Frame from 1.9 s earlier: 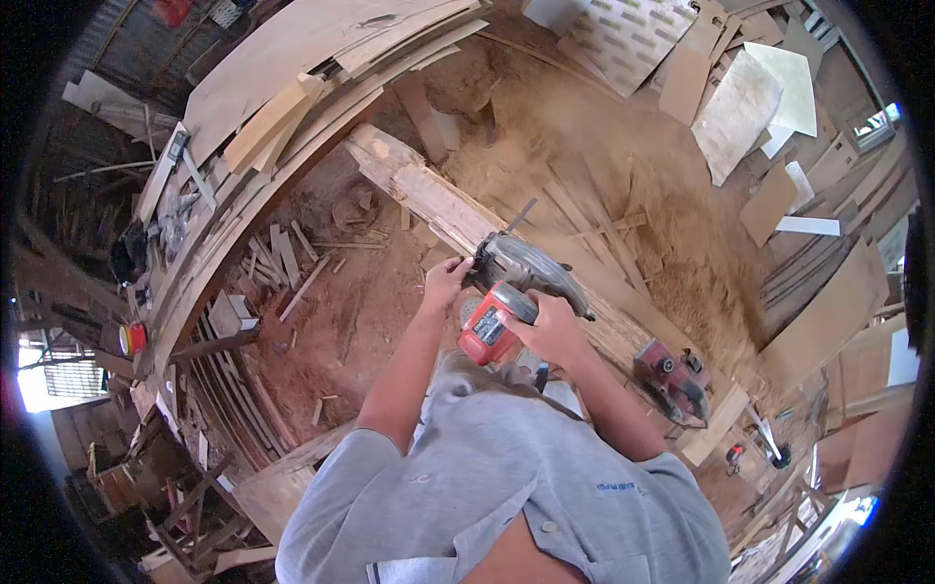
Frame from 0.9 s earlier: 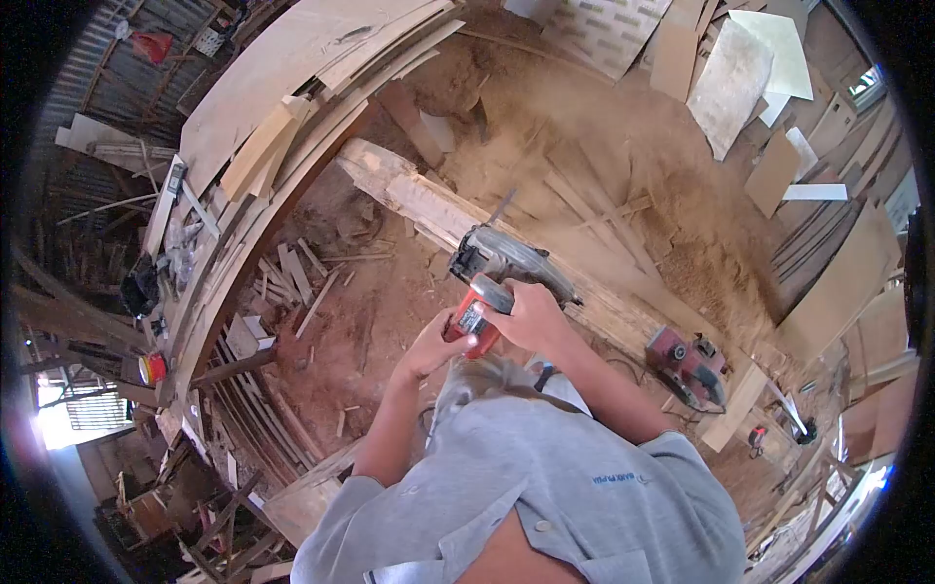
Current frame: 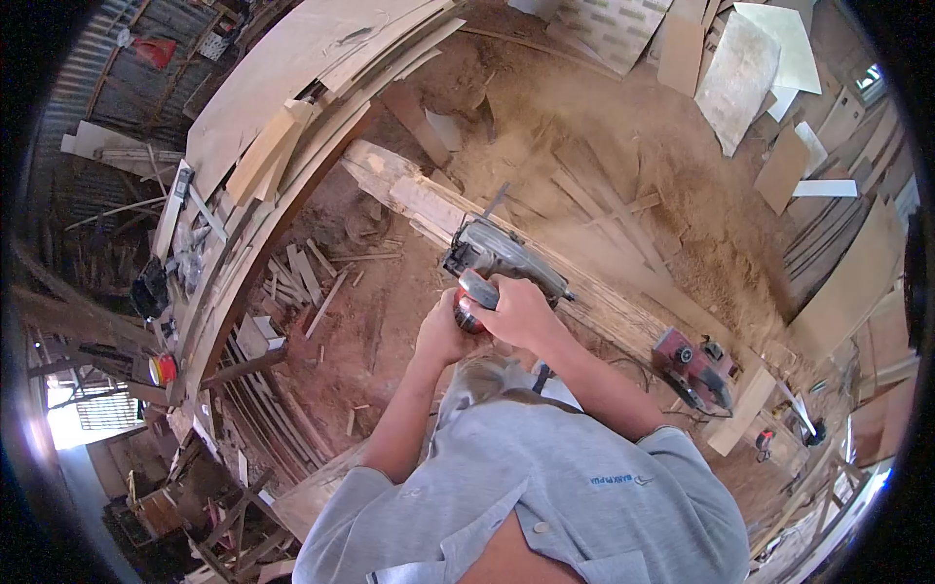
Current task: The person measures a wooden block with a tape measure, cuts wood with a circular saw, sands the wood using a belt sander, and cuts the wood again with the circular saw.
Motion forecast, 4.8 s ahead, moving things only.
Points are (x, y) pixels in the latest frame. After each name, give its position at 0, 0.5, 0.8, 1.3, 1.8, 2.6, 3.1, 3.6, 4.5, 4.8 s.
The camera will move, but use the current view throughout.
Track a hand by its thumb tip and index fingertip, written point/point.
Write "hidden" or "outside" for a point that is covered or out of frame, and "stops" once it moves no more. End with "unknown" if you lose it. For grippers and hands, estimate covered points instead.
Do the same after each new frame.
red and grey circular saw: (494, 270) (486, 260) (480, 254) (469, 244) (457, 238) (442, 226) (436, 223) (429, 218) (414, 212) (409, 205)
left hand: (491, 335)/(462, 294) (480, 327)/(454, 285) (472, 322)/(446, 282) unknown
right hand: (465, 303)/(491, 296) (454, 294)/(482, 287) (445, 286)/(475, 283) (431, 276)/(462, 273) (416, 265)/(447, 260) (399, 252)/(429, 249) (390, 245)/(420, 243) (383, 240)/(410, 236) (365, 228)/(395, 230) (361, 224)/(388, 223)

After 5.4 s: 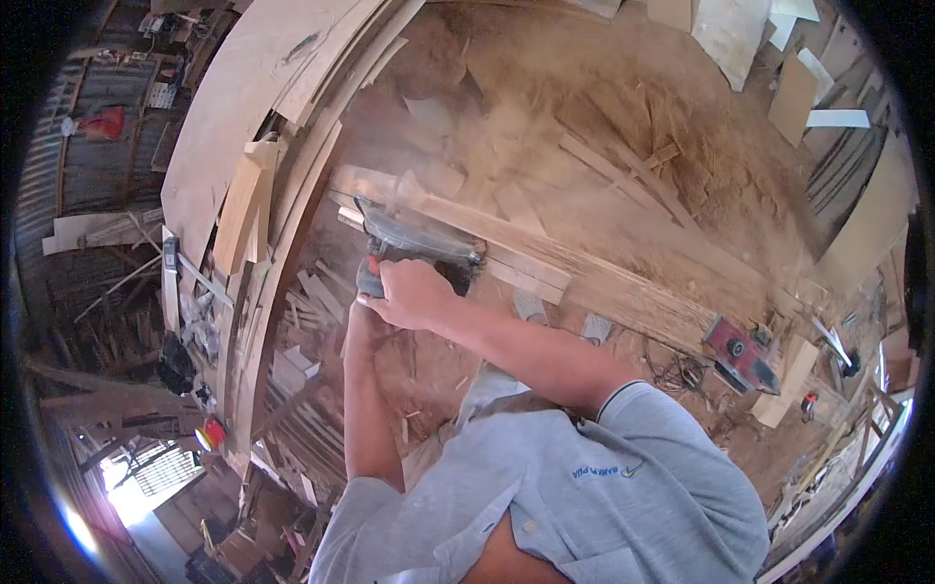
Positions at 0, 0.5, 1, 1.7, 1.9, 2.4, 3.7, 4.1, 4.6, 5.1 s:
red and grey circular saw: (411, 250) (389, 241) (376, 254) (670, 334) (699, 355) (693, 364) (585, 326) (583, 322) (573, 341) (573, 351)
wooden block with saw grooves: (514, 269) (514, 269) (514, 269) (484, 252) (495, 268) (495, 263) (468, 241) stops
left hand: (401, 306)/(388, 279) (351, 269)/(366, 261) (397, 311)/(350, 279) (492, 231)/(446, 246) (509, 270)/(472, 242) (493, 281)/(514, 255) (606, 390)/(563, 344) (601, 387)/(561, 347) stops
right hand: (363, 302)/(391, 284) (339, 287)/(365, 270) (376, 317)/(377, 284) (658, 392)/(670, 363) (688, 406)/(696, 383) (684, 420)/(693, 392) (599, 370)/(605, 343) (609, 355)/(613, 333) (601, 364)/(606, 364) (593, 373)/(596, 369)

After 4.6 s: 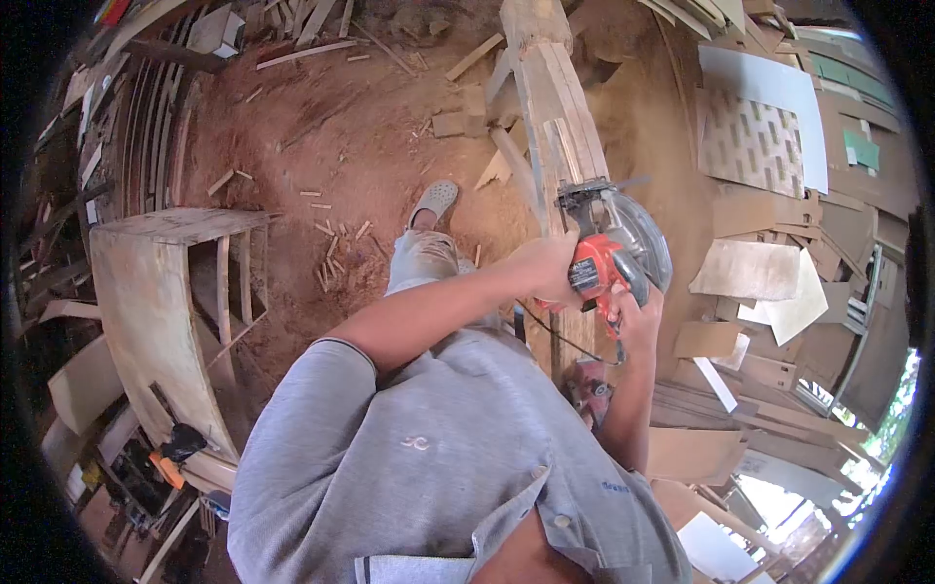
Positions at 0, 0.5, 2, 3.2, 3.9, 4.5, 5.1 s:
red and grey circular saw: (611, 251) (612, 257) (605, 336) (601, 334) (594, 329) (592, 327) (600, 318)
left hand: (574, 303)/(570, 248) (579, 307)/(574, 250) (563, 296)/(556, 283) (558, 286)/(549, 277) (560, 274)/(536, 273) (530, 266)/(543, 265) (562, 257)/(536, 260)
right hand: (618, 286)/(617, 290) (618, 285)/(615, 285) (605, 386)/(610, 363) (596, 385)/(600, 364) (590, 386)/(596, 361) (585, 387)/(597, 362) (603, 376)/(608, 355)

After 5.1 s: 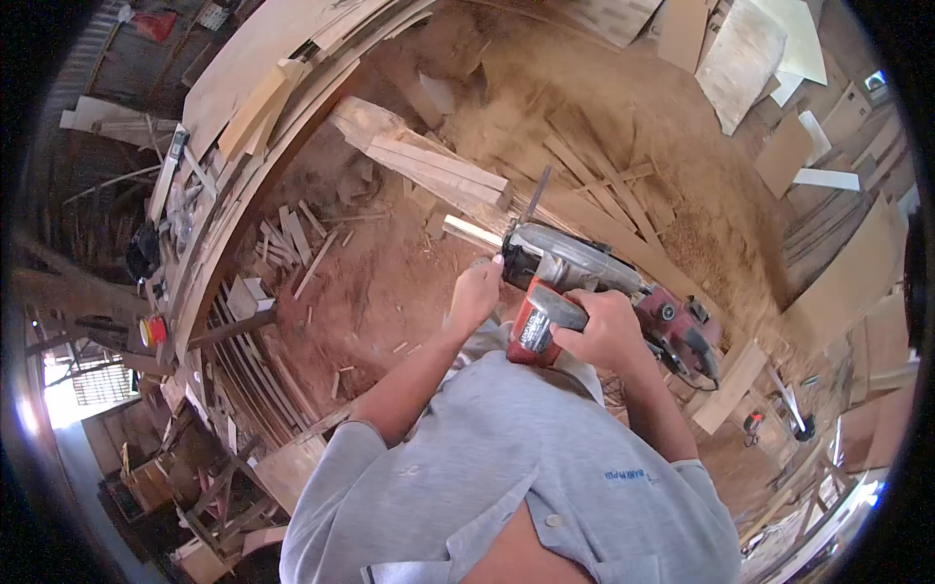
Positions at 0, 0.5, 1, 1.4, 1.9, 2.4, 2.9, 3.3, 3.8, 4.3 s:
red and grey circular saw: (555, 279) (539, 259) (523, 243) (512, 230) (508, 227) (500, 237) (499, 237) (498, 236) (517, 230) (496, 235)
left hand: (499, 263)/(492, 280) (490, 258)/(492, 249) (478, 245)/(482, 232) (474, 234)/(466, 219) stops
right hand: (559, 331)/(565, 307) (539, 308)/(548, 280) (518, 277)/(529, 255) (512, 259)/(519, 246) (513, 259)/(519, 253) stops

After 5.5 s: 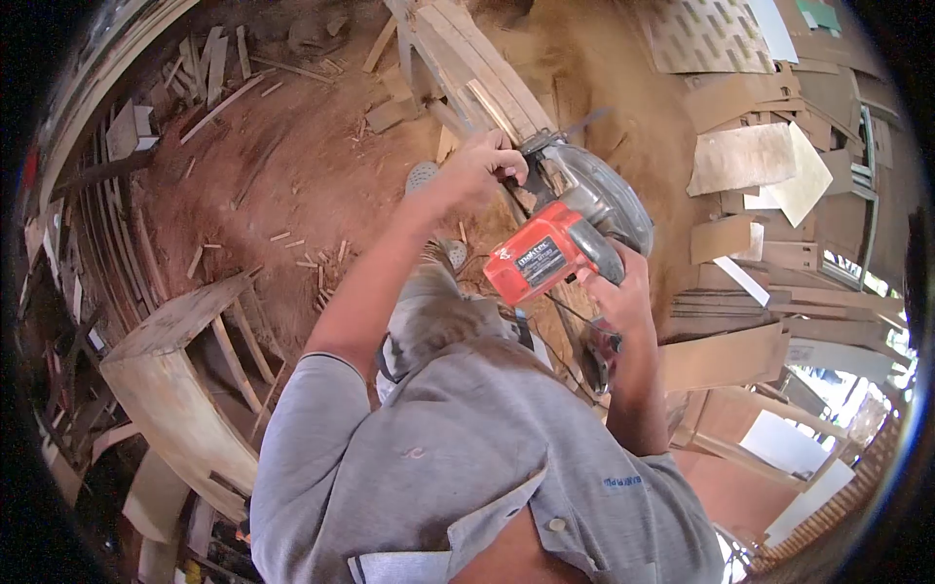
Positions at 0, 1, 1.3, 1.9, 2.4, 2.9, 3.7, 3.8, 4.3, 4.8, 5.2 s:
left hand: (501, 177)/(516, 179) (516, 181)/(519, 170) (506, 189)/(516, 172) (498, 182)/(518, 174) (514, 179)/(503, 181) (516, 169)/(506, 192) (513, 162)/(500, 187) (513, 162)/(499, 187) (529, 236)/(515, 224) (540, 278)/(523, 240) (549, 280)/(531, 245)

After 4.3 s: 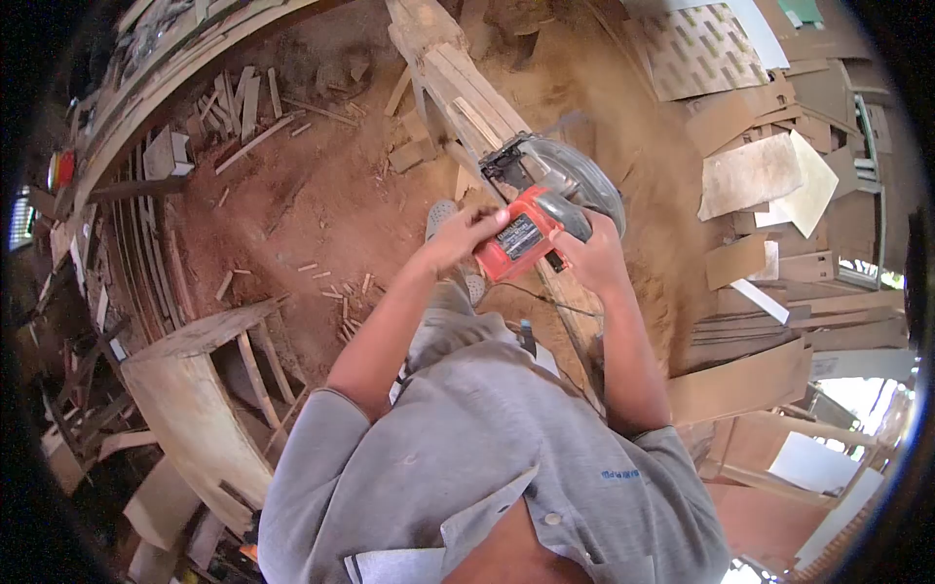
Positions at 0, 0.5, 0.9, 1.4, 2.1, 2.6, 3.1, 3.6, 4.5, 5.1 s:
red and grey circular saw: (546, 199) (551, 199) (555, 194) (557, 194) (559, 193) (553, 191) (539, 151) (519, 114) (696, 264) (683, 337)
wooden block with saw grooves: (470, 101) (470, 101) (470, 101) (470, 101) (470, 101) (470, 101) (470, 101) (470, 101) (504, 163) (513, 185)
left hand: (507, 215)/(500, 214) (521, 254)/(507, 225) (528, 252)/(512, 226) (524, 249)/(509, 225) (516, 246)/(501, 221) (509, 238)/(494, 214) (477, 194)/(464, 173) (459, 158)/(441, 136) (551, 163)/(505, 147) (542, 206)/(575, 196)
right hand: (554, 235)/(555, 221) (557, 237)/(558, 220) (559, 239)/(559, 220) (556, 242)/(555, 222) (561, 245)/(556, 222) (550, 236)/(549, 215) (526, 193)/(528, 183) (499, 146)/(503, 142) (677, 316)/(688, 295) (664, 376)/(673, 359)

